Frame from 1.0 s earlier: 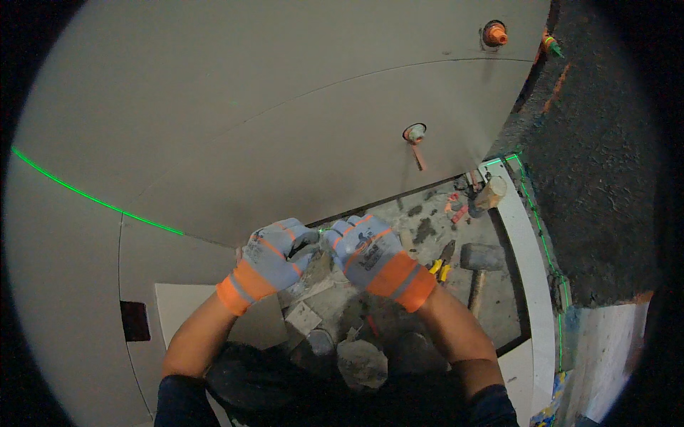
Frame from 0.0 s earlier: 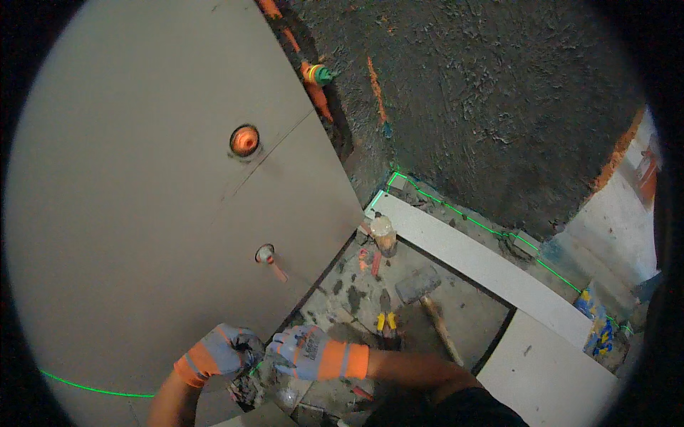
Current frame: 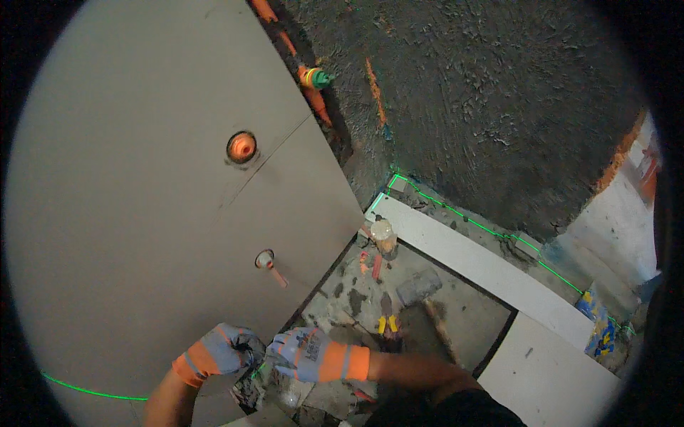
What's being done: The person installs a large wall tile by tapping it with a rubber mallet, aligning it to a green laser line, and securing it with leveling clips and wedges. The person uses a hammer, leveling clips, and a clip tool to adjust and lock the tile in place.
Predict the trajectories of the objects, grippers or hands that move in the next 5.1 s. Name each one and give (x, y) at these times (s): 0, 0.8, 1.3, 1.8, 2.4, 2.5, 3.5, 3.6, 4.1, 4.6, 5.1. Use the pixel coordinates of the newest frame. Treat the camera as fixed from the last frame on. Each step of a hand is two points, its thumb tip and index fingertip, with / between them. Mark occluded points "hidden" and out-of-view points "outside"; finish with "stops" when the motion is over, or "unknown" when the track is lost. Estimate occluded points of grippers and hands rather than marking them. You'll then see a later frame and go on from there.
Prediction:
bunch of translucent tile leveling clips: (260, 353) (319, 254) (305, 201) (288, 219) (295, 182) (297, 177) (314, 185) (314, 185) (317, 252) (304, 369) (270, 410)
left hand: (254, 357)/(259, 353) (241, 34)/(265, 9) (227, 32)/(248, 12) unknown
right hand: (282, 370)/(274, 347) (320, 252)/(317, 242) (305, 194)/(302, 196) (291, 213)/(297, 209) (300, 175)/(294, 181) (302, 171)/(295, 177) (319, 178)/(320, 181) (314, 180)/(315, 183) (313, 242)/(315, 240) (314, 386)/(296, 354) (209, 243)/(180, 203)

